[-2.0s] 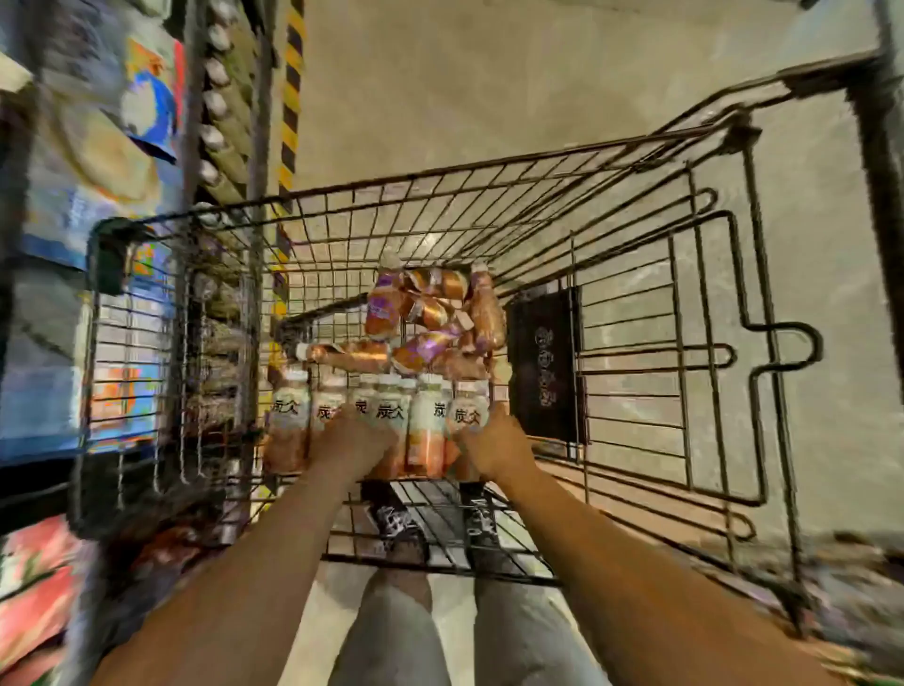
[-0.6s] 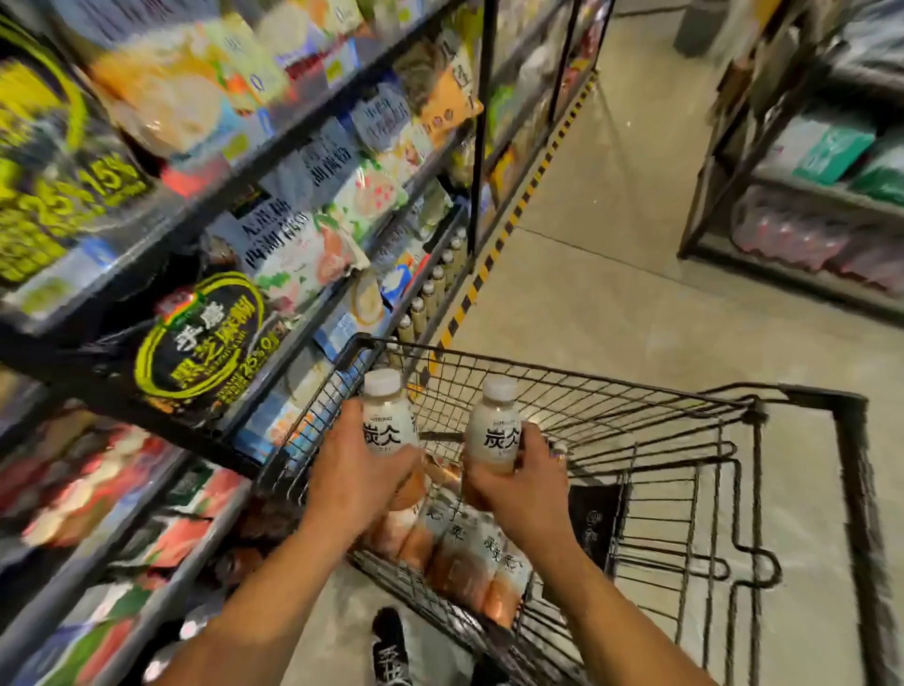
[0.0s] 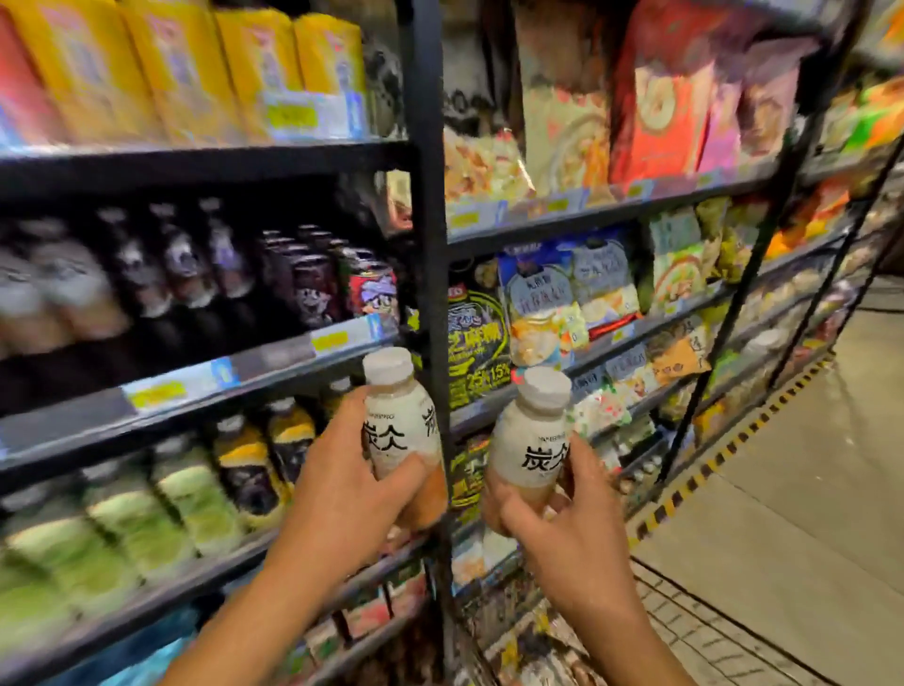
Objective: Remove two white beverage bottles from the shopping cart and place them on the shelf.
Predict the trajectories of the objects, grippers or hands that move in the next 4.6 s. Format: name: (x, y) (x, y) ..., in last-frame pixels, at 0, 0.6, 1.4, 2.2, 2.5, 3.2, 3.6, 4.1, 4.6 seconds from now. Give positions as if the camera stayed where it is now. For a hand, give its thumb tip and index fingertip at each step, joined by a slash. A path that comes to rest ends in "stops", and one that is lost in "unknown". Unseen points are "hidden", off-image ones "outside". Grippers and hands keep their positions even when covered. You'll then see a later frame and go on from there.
white and orange latte bottle: (404, 438) outside outside outside outside outside stops
white and orange latte bottle: (527, 453) (120, 424) (1, 321) outside (3, 338) outside outside stops
left hand: (421, 459)/(403, 404) outside outside outside outside outside outside outside outside
right hand: (497, 494)/(521, 439) (98, 471)/(101, 407) (10, 369)/(22, 368) outside/(44, 340) outside/(41, 321) outside/(2, 285) outside/(0, 285) outside/(3, 289) outside/(3, 301)

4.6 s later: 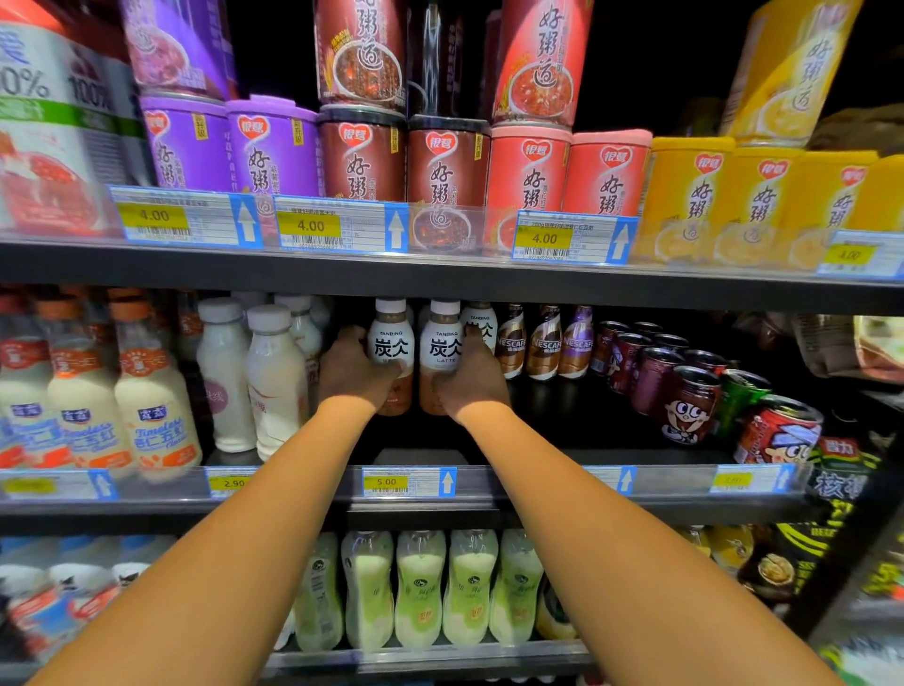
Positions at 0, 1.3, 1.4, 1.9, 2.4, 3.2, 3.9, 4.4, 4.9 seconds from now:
white and orange latte bottle: hidden hidden hidden outside outside outside outside outside (768, 543)
left hand: (401, 368)/(376, 347) outside outside outside outside outside outside outside (791, 554)/(721, 460)
right hand: (430, 374)/(453, 351) outside outside outside outside outside outside outside (878, 636)/outside

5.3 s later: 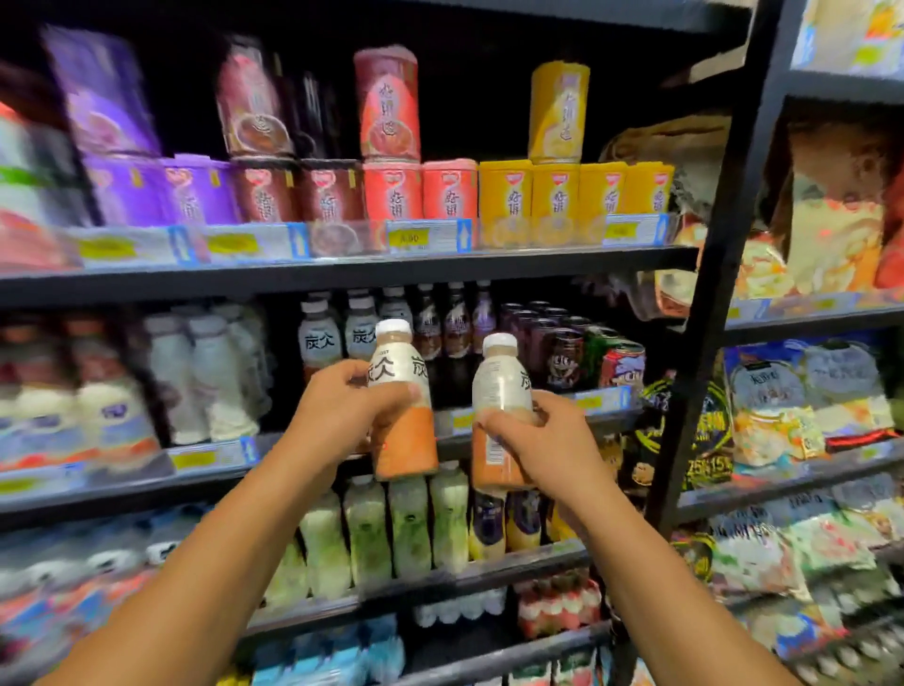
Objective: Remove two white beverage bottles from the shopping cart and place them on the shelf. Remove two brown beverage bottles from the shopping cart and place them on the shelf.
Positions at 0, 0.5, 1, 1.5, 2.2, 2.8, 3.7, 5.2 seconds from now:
white and orange latte bottle: (401, 399) (361, 361) (368, 366) (364, 368) (319, 371) stops
white and orange latte bottle: (501, 413) (445, 358) (440, 360) (439, 359) (410, 346) (403, 342) stops
left hand: (415, 393)/(396, 389) (369, 332)/(355, 342) (383, 374)/(363, 363) (386, 379)/(358, 379) (333, 389)/(297, 371) (315, 383)/(272, 348) (333, 365)/(298, 353) outside
right hand: (484, 419)/(494, 413) (430, 339)/(455, 352) (420, 375)/(445, 381) (426, 382)/(457, 380) (400, 367)/(425, 335) (390, 359)/(420, 334) (409, 343)/(439, 323) outside

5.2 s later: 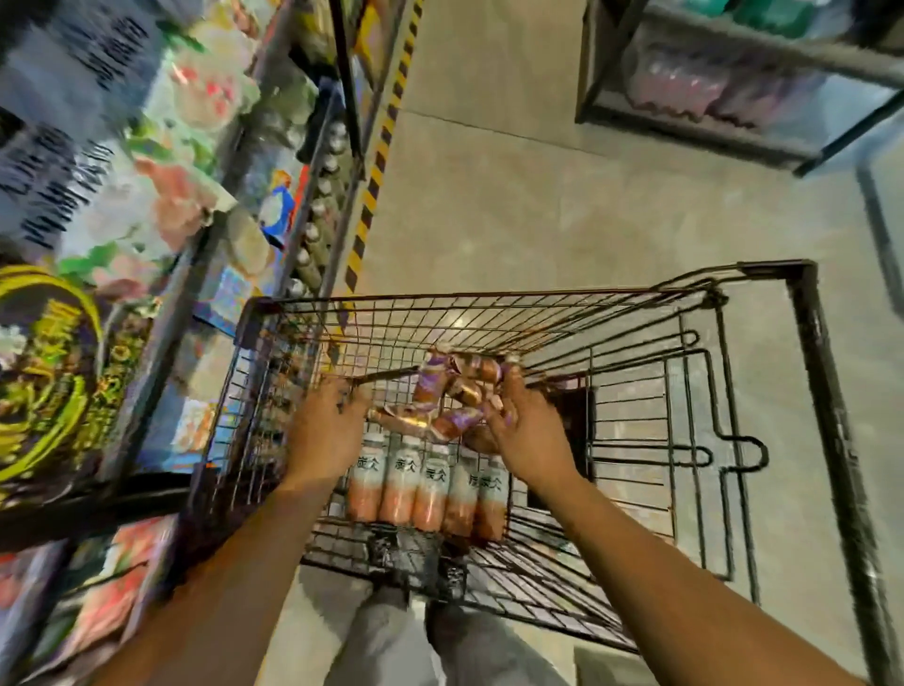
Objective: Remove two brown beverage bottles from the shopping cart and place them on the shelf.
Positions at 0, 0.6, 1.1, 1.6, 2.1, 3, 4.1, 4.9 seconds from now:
brown Nescafe coffee bottle: (403, 419) (403, 419) (397, 415) (387, 383) (330, 340) hidden hidden hidden
brown Nescafe coffee bottle: (468, 392) (468, 392) (455, 387) (460, 377) (433, 344) hidden hidden hidden
left hand: (366, 389)/(354, 387) (404, 403)/(385, 408) (410, 411)/(387, 415) (404, 392)/(388, 381) (359, 366)/(334, 331) unknown
right hand: (483, 411)/(502, 389) (460, 400)/(464, 390) (458, 400)/(466, 371) (455, 397)/(471, 383) (420, 371)/(441, 340) unknown

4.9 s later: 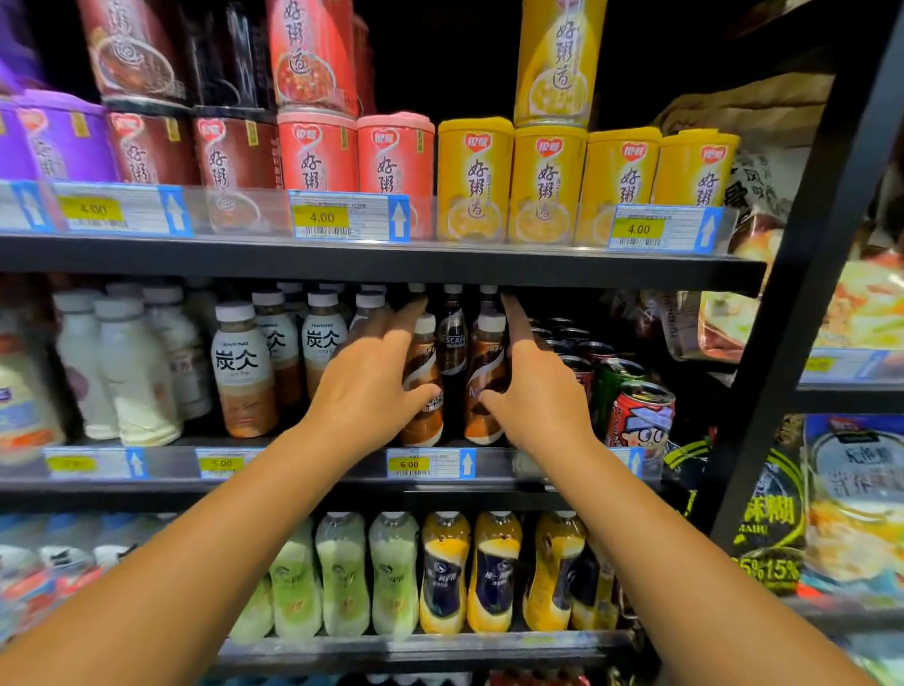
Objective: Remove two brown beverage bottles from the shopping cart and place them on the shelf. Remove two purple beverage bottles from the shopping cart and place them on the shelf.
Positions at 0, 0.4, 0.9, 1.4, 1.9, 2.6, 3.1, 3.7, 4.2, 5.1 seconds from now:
brown Nescafe coffee bottle: (421, 382) (416, 370) (419, 357) (414, 355) (413, 356) (412, 337) stops
brown Nescafe coffee bottle: (486, 380) (477, 364) (461, 348) (455, 347) stops
left hand: (438, 382)/(410, 317) (420, 368)/(421, 300) (409, 340)/(421, 292) (399, 344)/(411, 295) (400, 351)/(410, 292) (589, 484)/(587, 422) outside outside outside outside
right hand: (483, 384)/(508, 339) (492, 370)/(489, 298) (482, 350)/(475, 287) (477, 353)/(467, 287) (463, 355)/(465, 284) (598, 497)/(641, 444) outside outside outside outside

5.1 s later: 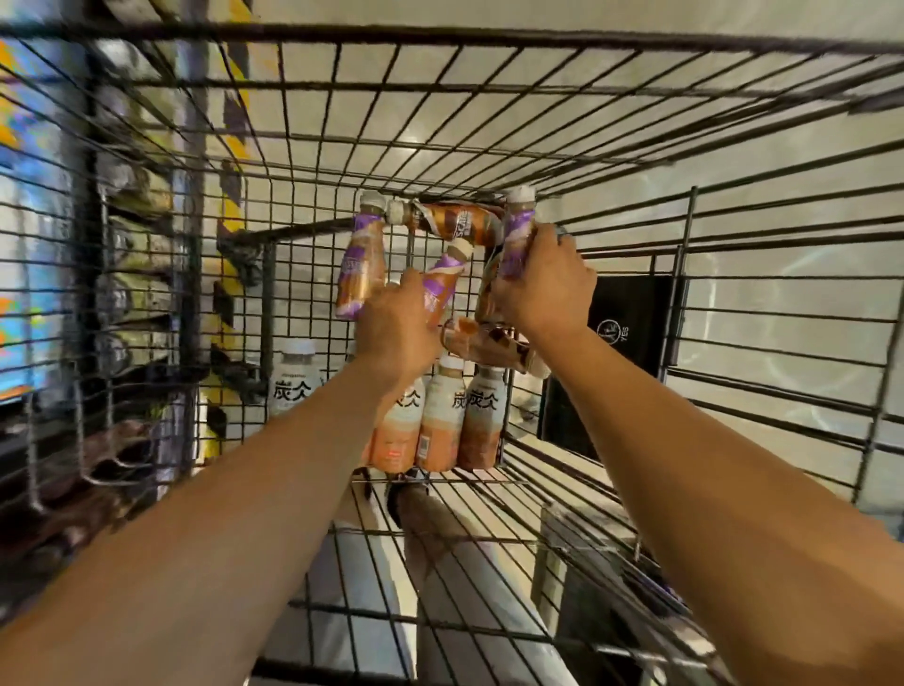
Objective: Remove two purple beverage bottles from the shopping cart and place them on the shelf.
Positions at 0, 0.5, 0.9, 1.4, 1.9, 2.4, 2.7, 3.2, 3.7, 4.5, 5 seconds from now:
purple Nescafe coffee bottle: (438, 289) (300, 222) hidden hidden hidden hidden hidden hidden hidden hidden hidden
purple Nescafe coffee bottle: (514, 250) (531, 231) hidden hidden hidden hidden hidden hidden hidden hidden hidden
left hand: (433, 327)/(419, 288) (383, 354)/(284, 253) unknown
right hand: (495, 277)/(534, 237) (468, 308)/(532, 188) unknown

